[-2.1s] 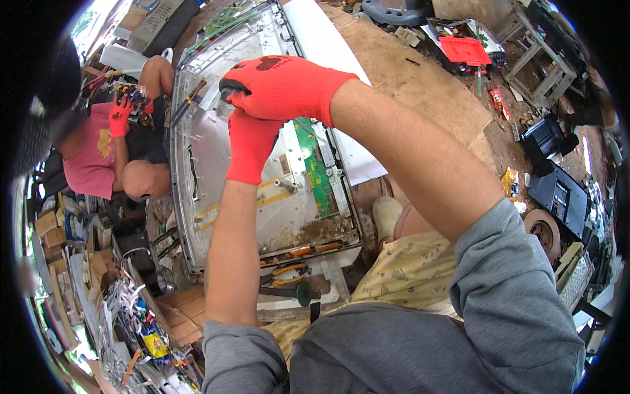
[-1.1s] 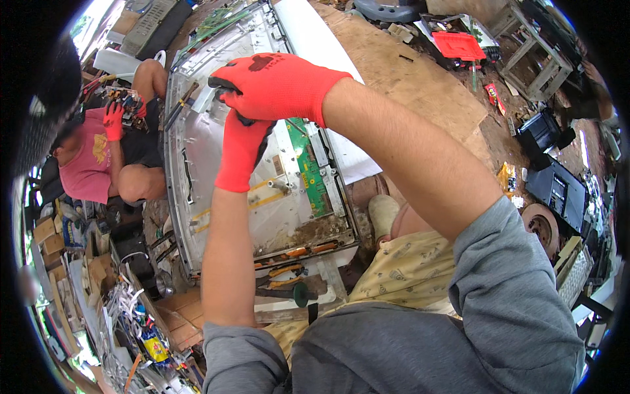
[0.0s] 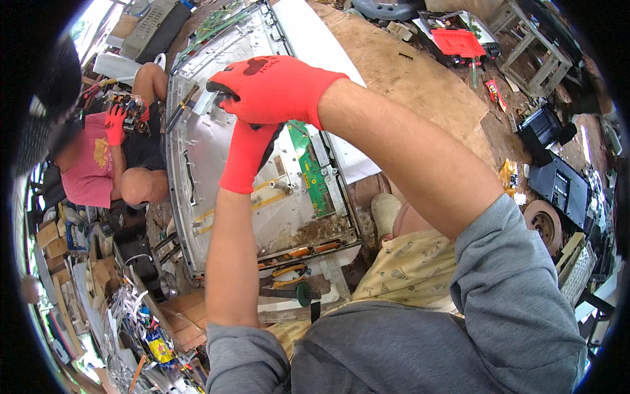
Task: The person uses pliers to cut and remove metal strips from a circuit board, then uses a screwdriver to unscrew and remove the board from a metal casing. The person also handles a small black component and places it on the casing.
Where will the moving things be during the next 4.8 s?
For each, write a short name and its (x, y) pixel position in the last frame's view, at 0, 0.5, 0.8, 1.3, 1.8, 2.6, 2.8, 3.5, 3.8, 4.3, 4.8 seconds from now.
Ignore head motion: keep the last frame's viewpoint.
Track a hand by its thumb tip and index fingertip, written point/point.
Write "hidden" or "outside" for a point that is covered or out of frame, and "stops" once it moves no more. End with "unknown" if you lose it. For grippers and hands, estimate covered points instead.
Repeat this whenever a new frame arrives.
teal-handled screwdriver: (293, 125) (286, 122) (287, 118) (297, 118) (281, 61) (301, 68) (305, 62) (262, 95) (285, 99) (288, 100) (286, 107)
left hand: (279, 114)/(271, 107) (298, 121)/(289, 112) (301, 119)/(290, 107) (304, 139)/(300, 126) (250, 193)/(246, 184) (267, 278)/(262, 271) (266, 277)/(261, 270) (278, 125)/(274, 108) (300, 101)/(299, 104) (297, 105)/(297, 106) (296, 107)/(297, 100)
right hand: (227, 107)/(222, 88) (241, 107)/(240, 88) (244, 99)/(243, 75) (257, 83)/(241, 75) (268, 9)/outside (282, 18)/(274, 9) (293, 24)/(283, 10) (247, 64)/(240, 42) (254, 66)/(241, 54) (252, 66)/(243, 53) (248, 76)/(252, 60)

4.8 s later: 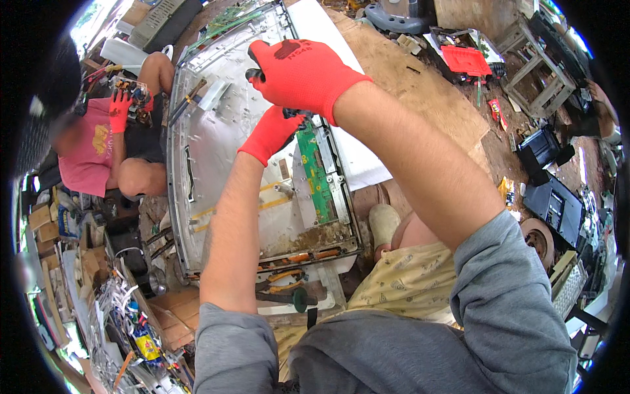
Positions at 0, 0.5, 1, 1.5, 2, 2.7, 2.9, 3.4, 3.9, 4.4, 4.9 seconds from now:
teal-handled screwdriver: (294, 112) (291, 113) (278, 92) (284, 94) (276, 94) (278, 96) (279, 96) (299, 107) (282, 100) (273, 102) (275, 96)
left hand: (304, 113)/(304, 106) (302, 119)/(302, 118) (294, 95)/(285, 94) (307, 91)/(291, 81) (295, 92)/(280, 82) (293, 93)/(284, 83) (293, 97)/(282, 92) (295, 98)/(286, 86) (293, 98)/(283, 87) (289, 95)/(277, 83) (292, 99)/(283, 93)
right hand: (262, 78)/(267, 61) (248, 81)/(255, 68) (247, 66)/(252, 61) (279, 67)/(286, 54) (266, 76)/(280, 62) (259, 82)/(266, 64) (269, 83)/(269, 63) (255, 84)/(244, 63) (254, 81)/(251, 61) (253, 86)/(238, 66) (249, 81)/(244, 61)

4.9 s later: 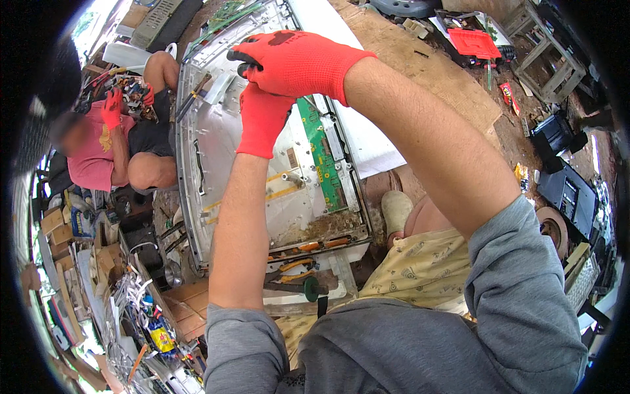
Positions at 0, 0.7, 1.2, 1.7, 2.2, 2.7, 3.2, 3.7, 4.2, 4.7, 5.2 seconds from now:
teal-handled screwdriver: (276, 87) (282, 91) (277, 88) (278, 86) (288, 95) (296, 96) (298, 67) (301, 58) (306, 50) (290, 62) (294, 65)
left hand: (294, 88)/(285, 83) (306, 88)/(293, 81) (292, 83)/(279, 71) (296, 85)/(286, 74) (311, 93)/(300, 89) (319, 104)/(306, 93) (317, 118)/(312, 107) (251, 263)/(244, 253) (269, 274)/(263, 269) (236, 196)/(232, 179) (299, 74)/(302, 71)
right hand: (246, 74)/(241, 55) (258, 65)/(254, 45) (253, 77)/(240, 55) (260, 77)/(244, 52) (257, 76)/(246, 56) (271, 70)/(257, 48) (279, 35)/(273, 15) (295, 12)/outside (300, 15)/(295, 2) (266, 32)/(265, 16) (258, 35)/(260, 20)

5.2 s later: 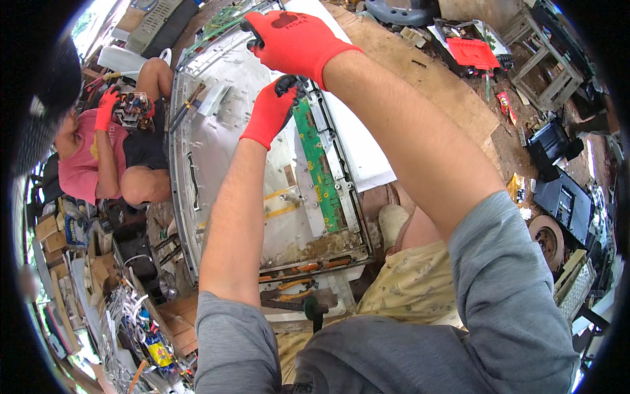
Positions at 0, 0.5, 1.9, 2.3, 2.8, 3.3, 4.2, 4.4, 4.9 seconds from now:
teal-handled screwdriver: (290, 79) (291, 78) (266, 77) (285, 54) (298, 50) (304, 47) (322, 38) (293, 54) (285, 62)
left hand: (296, 88)/(298, 84) (292, 91)/(297, 84) (284, 79)/(275, 74) (300, 65)/(286, 58) (227, 304)/(221, 290) (224, 312)/(214, 298) (235, 311)/(225, 296) (236, 314)/(228, 300) (213, 248)/(208, 228)
right hand: (254, 47)/(256, 30) (253, 42)/(255, 30) (225, 41)/(233, 49) (290, 35)/(290, 31) (270, 38)/(283, 31) (286, 28)/(282, 23) (310, 19)/(315, 10) (286, 38)/(280, 36) (271, 49)/(259, 40)

